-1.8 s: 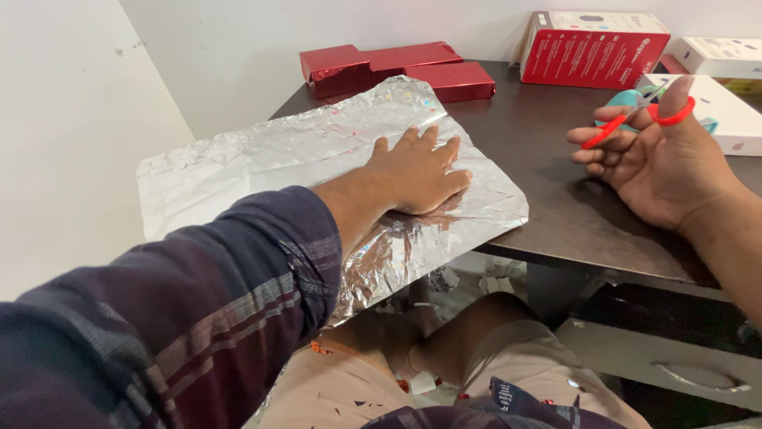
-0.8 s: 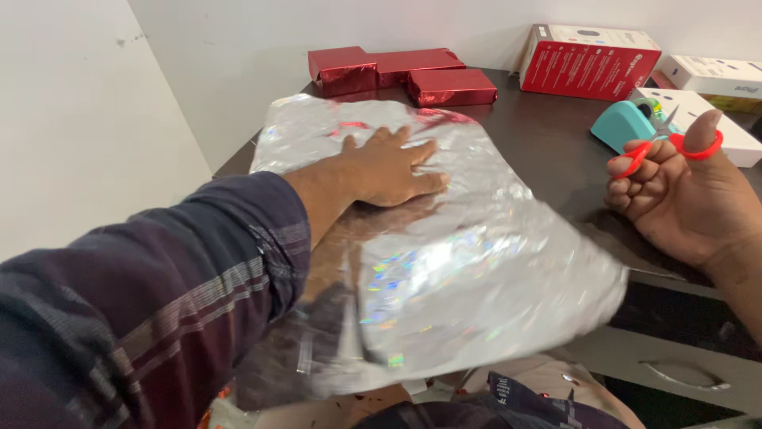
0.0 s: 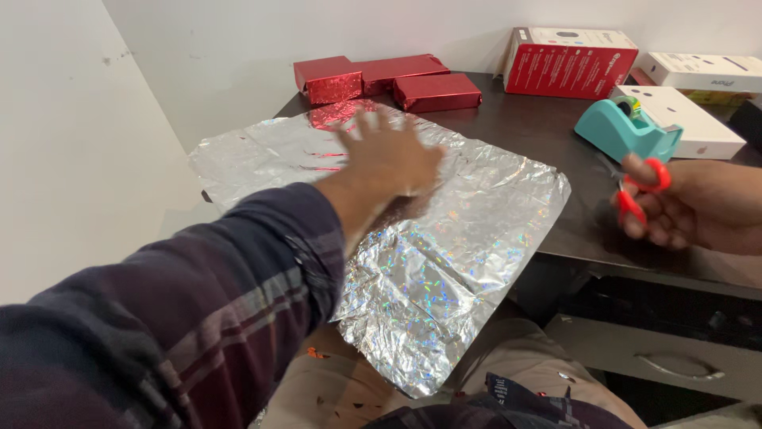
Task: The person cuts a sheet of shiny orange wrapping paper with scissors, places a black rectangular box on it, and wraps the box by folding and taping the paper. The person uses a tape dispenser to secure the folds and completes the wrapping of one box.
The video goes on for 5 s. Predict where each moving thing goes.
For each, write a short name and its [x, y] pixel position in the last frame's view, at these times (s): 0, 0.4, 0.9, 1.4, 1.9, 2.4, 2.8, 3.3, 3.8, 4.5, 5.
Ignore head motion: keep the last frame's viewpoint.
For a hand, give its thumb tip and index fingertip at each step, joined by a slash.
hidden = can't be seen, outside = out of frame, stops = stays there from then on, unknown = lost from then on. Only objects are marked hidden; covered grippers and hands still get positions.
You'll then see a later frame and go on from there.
shiny orange and silver wrapping paper: [381, 220] [382, 206] stops
orange-handled scissors: [635, 185] [604, 174] [593, 167] [588, 166] [611, 169] [603, 181] [602, 179] [597, 179] [605, 169] [611, 168] [598, 168]
left hand: [442, 151]/[407, 111] [542, 198]/[528, 157] stops
right hand: [628, 158]/[629, 214] [586, 167]/[624, 202] [571, 165]/[608, 189] [570, 162]/[605, 182] [590, 166]/[623, 194] [592, 166]/[616, 204] [583, 170]/[623, 197] [578, 177]/[611, 200] [589, 164]/[624, 190] [598, 163]/[619, 186] [576, 158]/[620, 186]

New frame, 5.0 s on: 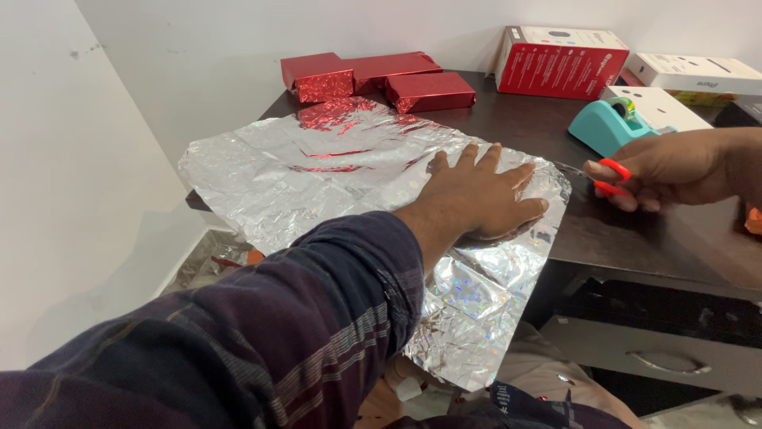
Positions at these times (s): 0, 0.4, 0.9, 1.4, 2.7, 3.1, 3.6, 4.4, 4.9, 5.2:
shiny orange and silver wrapping paper: [381, 212] [381, 212] [381, 212] [381, 212] [381, 212] [381, 212] [341, 218] [218, 198] [133, 205] [111, 212]
orange-handled scissors: [601, 176] [591, 174] [596, 173] [596, 179] [630, 209] [613, 197] [608, 147] [677, 179] [531, 169] [428, 178]
right hand: [579, 166]/[624, 195] [567, 162]/[607, 190] [582, 163]/[611, 191] [570, 168]/[615, 197] [614, 195]/[648, 232] [592, 185]/[629, 218] [604, 129]/[571, 137] [655, 168]/[658, 181] [515, 149]/[491, 161] [468, 169]/[400, 194]

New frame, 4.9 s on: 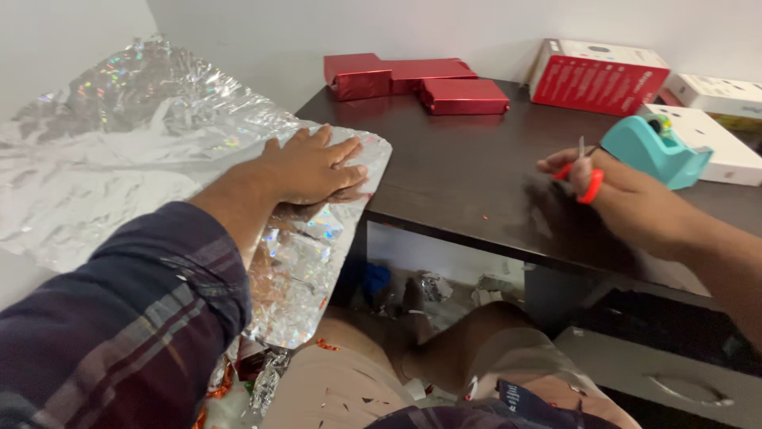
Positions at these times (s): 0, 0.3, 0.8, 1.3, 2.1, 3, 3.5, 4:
shiny orange and silver wrapping paper: [190, 185] [171, 190] [203, 195] [411, 222] [442, 209] [455, 208] [464, 213] [472, 233]
orange-handled scissors: [581, 175] [491, 173] [512, 197] [679, 171] [649, 189] outside stops
left hand: [364, 177]/[358, 140] [351, 174]/[345, 138] [377, 174]/[370, 143] [578, 182]/[547, 159] [663, 169]/[625, 195] [536, 185]/[509, 152] [392, 170]/[365, 154] [386, 175]/[374, 155]
right hand: [566, 156]/[534, 169] [527, 168]/[450, 190] [528, 192]/[489, 205] [668, 170]/[671, 184] [637, 194]/[634, 192] [760, 223]/outside [733, 211]/outside unknown

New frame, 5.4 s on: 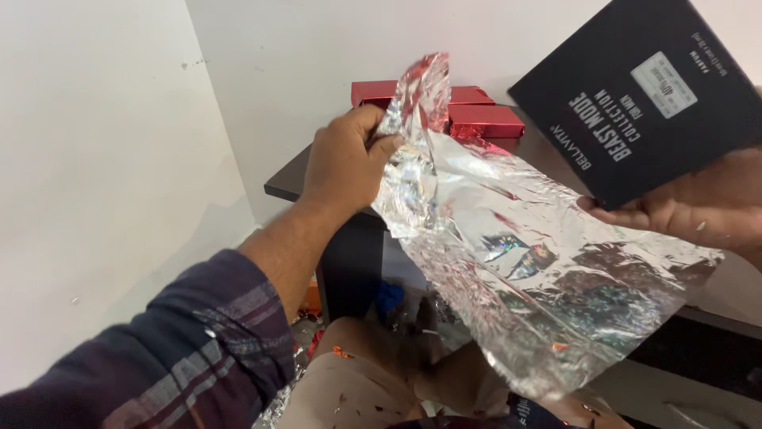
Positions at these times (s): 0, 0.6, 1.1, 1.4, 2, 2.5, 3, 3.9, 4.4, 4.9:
shiny orange and silver wrapping paper: [524, 244] [508, 179] [473, 179] [459, 184] stops
black rectangular Beast Mode box: [637, 101] [651, 122] [590, 124] [530, 153] [633, 122] [560, 138] [643, 124] [588, 148] [588, 150] [554, 146]
left hand: [398, 140]/[392, 135] [405, 75]/[399, 62] [388, 85]/[371, 81] [435, 196]/[429, 163] [444, 195]/[442, 165] [416, 349]/[422, 331] [442, 185]/[440, 155] [322, 144]/[298, 131] [305, 145]/[291, 139] [332, 136]/[321, 137]
right hand: [692, 99]/[596, 126] [666, 183]/[611, 191] [640, 141]/[575, 179] [605, 113]/[550, 157] [658, 137]/[622, 142] [630, 143]/[597, 141] [669, 139]/[635, 136] [635, 147]/[590, 148] [637, 137]/[596, 148] [613, 136]/[588, 142]

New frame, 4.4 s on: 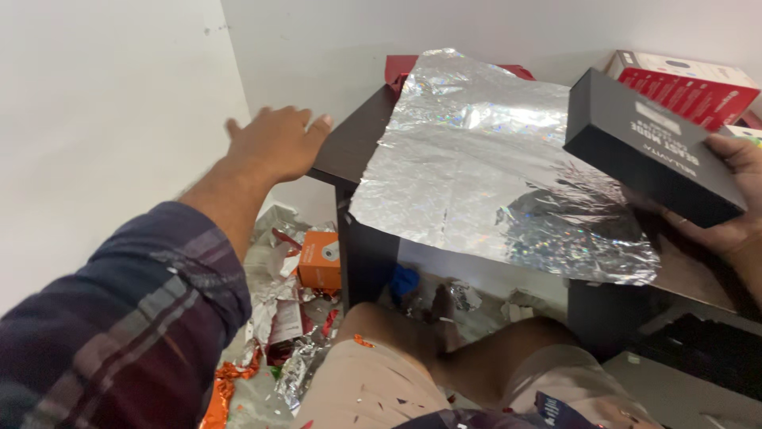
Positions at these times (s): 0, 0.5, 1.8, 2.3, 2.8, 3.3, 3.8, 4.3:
shiny orange and silver wrapping paper: [500, 173] [500, 173] [500, 173] [500, 173] [553, 170] [556, 161] [577, 155] [564, 141]
black rectangular Beast Mode box: [652, 145] [614, 139] [559, 172] stops
left hand: [336, 123]/[319, 115] [363, 115]/[349, 115] [444, 191]/[429, 149] [466, 232]/[464, 187] [435, 206]/[431, 203] [439, 171]/[427, 171] [529, 198]/[516, 182] [537, 198]/[530, 187]
right hand: [703, 134]/[651, 144] [675, 132]/[644, 137] [630, 132]/[618, 142] [630, 256]/[651, 215] [647, 284]/[647, 267] [657, 208]/[655, 217] [657, 179]/[648, 178] [622, 230]/[604, 134]

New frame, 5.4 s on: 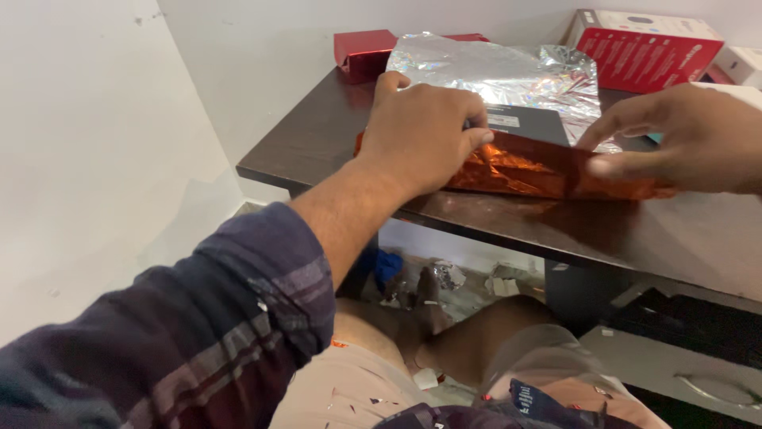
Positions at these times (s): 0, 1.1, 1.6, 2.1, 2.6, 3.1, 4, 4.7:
shiny orange and silver wrapping paper: [506, 125] [520, 155] [521, 160] [525, 173] [527, 178] [526, 187] [595, 242] [542, 174]
black rectangular Beast Mode box: [512, 131] [520, 155] [521, 160] [522, 177] [524, 182] [523, 189] [562, 209] [533, 171]
left hand: [492, 135]/[477, 137] [460, 151]/[450, 148] [463, 145]/[450, 141] [465, 143]/[453, 139] [466, 147]/[461, 127] [471, 148]/[466, 115] [548, 208]/[500, 173] [504, 200]/[512, 179]
right hand: [595, 164]/[594, 144] [590, 168]/[601, 167] [583, 158]/[610, 163] [592, 157]/[605, 163] [596, 151]/[587, 141] [538, 160]/[542, 149] [587, 198]/[597, 205] [540, 179]/[529, 184]

